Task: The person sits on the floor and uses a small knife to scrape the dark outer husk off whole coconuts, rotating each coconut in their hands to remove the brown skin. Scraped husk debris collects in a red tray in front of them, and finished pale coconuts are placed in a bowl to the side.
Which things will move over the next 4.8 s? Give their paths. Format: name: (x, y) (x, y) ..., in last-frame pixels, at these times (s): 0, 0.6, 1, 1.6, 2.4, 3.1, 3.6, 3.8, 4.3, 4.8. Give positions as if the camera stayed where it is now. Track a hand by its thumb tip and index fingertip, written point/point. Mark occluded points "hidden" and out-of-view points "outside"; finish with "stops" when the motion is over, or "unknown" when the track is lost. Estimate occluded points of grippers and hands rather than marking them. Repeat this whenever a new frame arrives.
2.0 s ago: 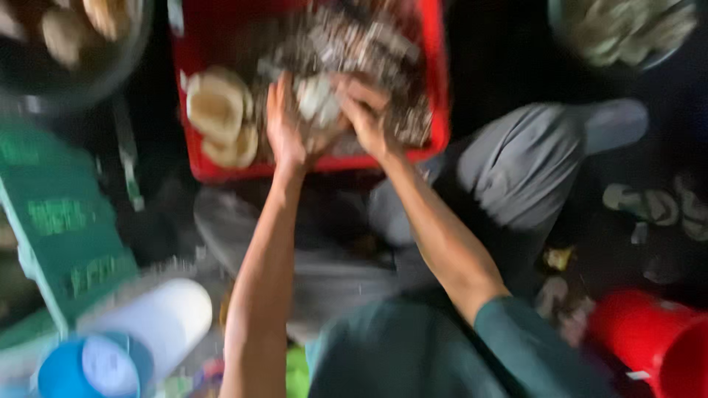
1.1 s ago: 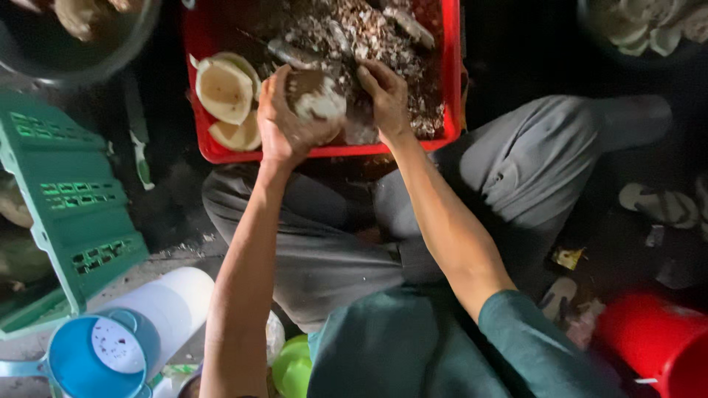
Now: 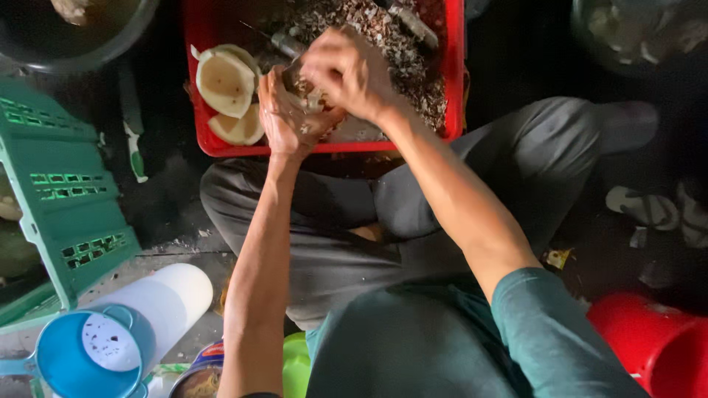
partly peeled coconut: (309, 99) (307, 96) (311, 91) (319, 95) (290, 93) (297, 91) (295, 91) (300, 88) (301, 100) (305, 97)
small black-handled peeling knife: (294, 71) (311, 65) (325, 52) (339, 67) (264, 85) (273, 91) (285, 81) (307, 64) (348, 97) hidden
left hand: (335, 105)/(289, 70) (332, 102)/(286, 71) (337, 102)/(278, 61) (340, 108)/(292, 65) (318, 94)/(284, 64) (336, 100)/(288, 65) (300, 83)/(294, 62) (330, 103)/(294, 70) (322, 122)/(278, 61) (328, 122)/(277, 60)
right hand: (301, 77)/(307, 69) (323, 77)/(325, 80) (336, 72)/(330, 65) (351, 78)/(343, 82) (297, 85)/(292, 79) (302, 76)/(306, 79) (314, 83)/(313, 76) (314, 79)/(319, 80) (349, 97)/(347, 95) (356, 91)/(359, 85)

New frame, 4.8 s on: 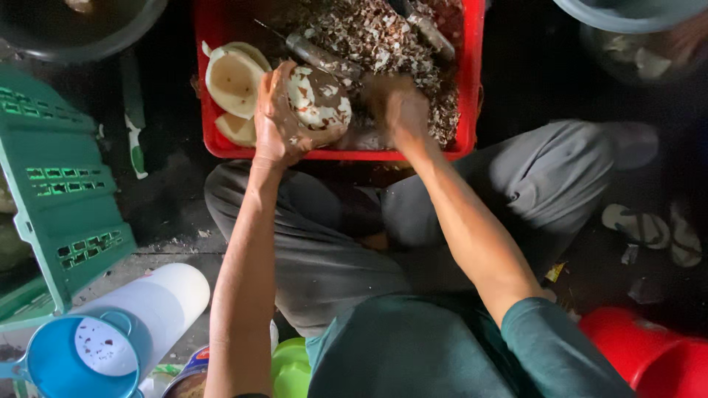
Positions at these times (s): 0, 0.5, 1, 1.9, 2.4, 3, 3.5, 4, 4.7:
pick tool with thick gray handle: (321, 56) (310, 50) (313, 51) (399, 67) outside hidden hidden hidden hidden
left hand: (339, 128)/(292, 62) (340, 126)/(292, 65) (342, 120)/(290, 60) (353, 115)/(294, 63) (353, 119)/(293, 65) (354, 119)/(292, 64) (353, 120)/(291, 64) (352, 119)/(290, 62) (344, 115)/(289, 52)
right hand: (366, 96)/(370, 90) (345, 63)/(341, 56) (340, 82)/(340, 46) (434, 78)/(416, 69) outside (359, 84)/(356, 87) (385, 82)/(389, 75) (381, 123)/(375, 92) (367, 62)/(375, 20)

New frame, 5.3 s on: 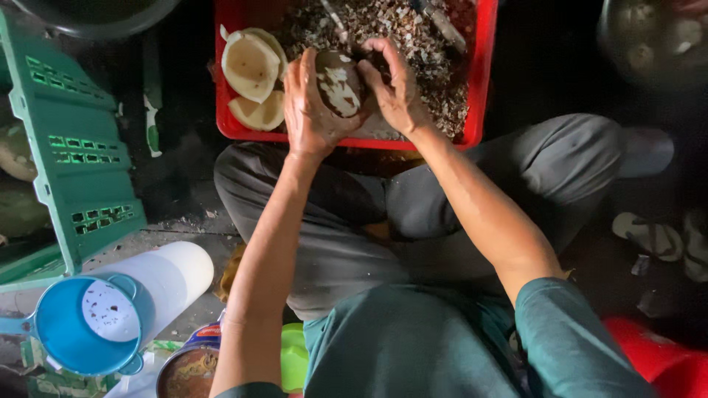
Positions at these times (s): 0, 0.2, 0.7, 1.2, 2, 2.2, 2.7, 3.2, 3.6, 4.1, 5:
partly peeled coconut: (336, 86) (335, 84) (340, 84) (337, 85) (329, 94) (337, 83) (334, 91) (327, 84) (339, 76) (357, 81) (341, 81)
small black-handled peeling knife: (346, 40) (348, 54) (334, 41) (325, 47) (311, 74) (356, 59) (335, 79) (313, 86) (356, 53) (393, 53) (346, 42)
left hand: (367, 108)/(313, 46) (366, 105)/(311, 48) (365, 103)/(310, 51) (363, 99)/(305, 54) (356, 88)/(302, 42) (367, 103)/(311, 49) (362, 97)/(304, 49) (347, 90)/(302, 52) (359, 100)/(311, 55) (373, 118)/(322, 40) (366, 105)/(316, 46)
right hand: (364, 64)/(363, 48) (352, 64)/(349, 61) (338, 56)/(338, 51) (335, 70)/(341, 78) (343, 77)/(347, 75) (358, 65)/(351, 59) (367, 72)/(362, 58) (339, 69)/(344, 72) (357, 70)/(357, 75) (401, 59)/(393, 54) (348, 54)/(351, 63)

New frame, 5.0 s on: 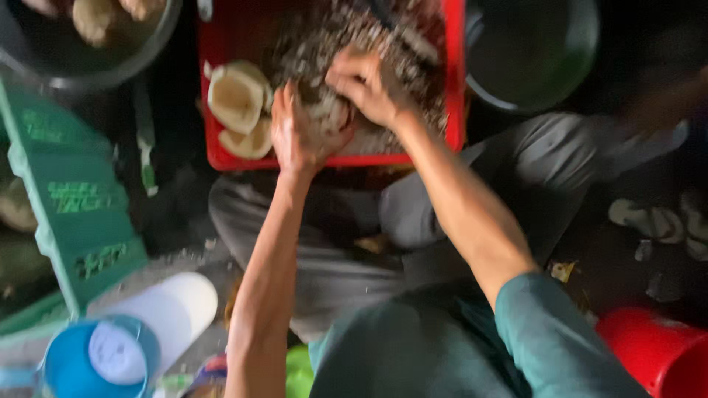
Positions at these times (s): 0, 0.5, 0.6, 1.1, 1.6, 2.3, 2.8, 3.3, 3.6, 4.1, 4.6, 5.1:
partly peeled coconut: (322, 111) (322, 113) (316, 118) (323, 113) (317, 106) (315, 94) (334, 102) (337, 107) (342, 104) (328, 107) (341, 119) (340, 116)
small black-handled peeling knife: (322, 75) (322, 84) (315, 96) (345, 70) (333, 79) (322, 58) (361, 61) (347, 73) (365, 74) (317, 65) (337, 82) (335, 85)
left hand: (347, 129)/(295, 82) (345, 122)/(290, 83) (345, 121)/(288, 82) (347, 133)/(289, 63) (343, 119)/(299, 73) (342, 118)/(293, 68) (346, 119)/(288, 56) (356, 128)/(314, 73) (359, 137)/(309, 70) (353, 131)/(311, 89) (358, 128)/(316, 81) (356, 117)/(314, 87)
right hand: (324, 86)/(329, 93) (328, 89)/(326, 84) (331, 88)/(330, 89) (353, 84)/(347, 81) (338, 100)/(337, 89) (325, 80)/(325, 76) (378, 75)/(374, 90) (358, 83)/(352, 76) (376, 85)/(371, 81) (330, 79)/(327, 78) (344, 89)/(344, 89) (341, 97)/(337, 88)

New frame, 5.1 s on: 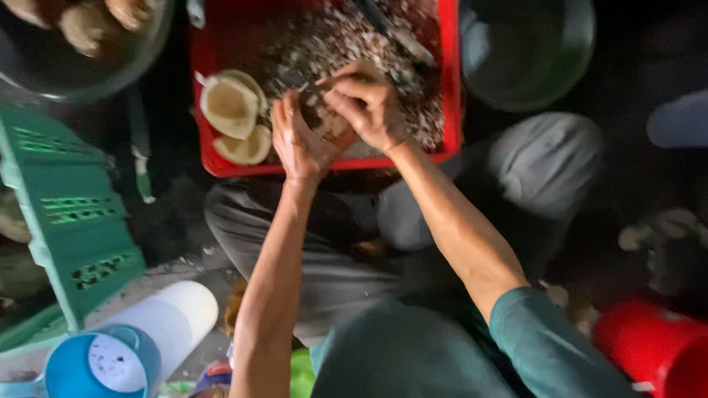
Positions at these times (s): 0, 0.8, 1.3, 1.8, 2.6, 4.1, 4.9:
partly peeled coconut: (323, 115) (318, 118) (314, 112) (310, 122) (314, 106) (302, 117) (304, 119)
small black-handled peeling knife: (315, 85) (337, 83) (312, 85) (305, 100) (320, 69) (287, 92) (297, 106)
left hand: (340, 116)/(295, 87) (343, 143)/(289, 87) (337, 128)/(292, 85) (343, 120)/(295, 85) (343, 125)/(293, 85) (331, 115)/(295, 87) (337, 118)/(273, 81)
right hand: (321, 96)/(318, 88) (351, 95)/(340, 100) (319, 95)/(319, 92) (319, 104)/(319, 97) (339, 92)/(341, 104) (303, 102)/(307, 100) (312, 107)/(315, 102)

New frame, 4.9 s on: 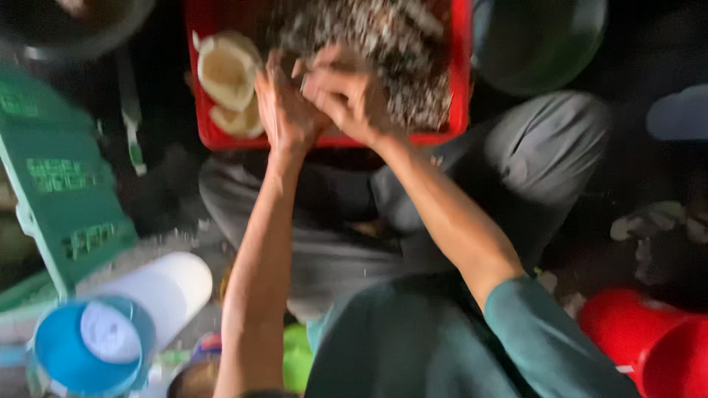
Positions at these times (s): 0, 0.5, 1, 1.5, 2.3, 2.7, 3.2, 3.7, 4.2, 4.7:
small black-handled peeling knife: (299, 75) (307, 65) (293, 50) (312, 56) (338, 57) (287, 58) (330, 45) (339, 32) (298, 50) (299, 47)
left hand: (339, 92)/(273, 48) (336, 86)/(281, 43) (336, 103)/(283, 51) (341, 96)/(288, 45) (331, 103)/(282, 56) (322, 93)/(286, 52) (327, 117)/(279, 39) (330, 106)/(268, 49) (333, 110)/(284, 45) (333, 106)/(287, 47)
right hand: (314, 77)/(318, 72) (329, 80)/(326, 71) (311, 61)/(316, 61) (324, 69)/(322, 63) (344, 79)/(340, 88) (310, 68)/(310, 61) (349, 65)/(338, 64) (349, 55)/(342, 57) (303, 64)/(309, 66) (310, 68)/(315, 67)

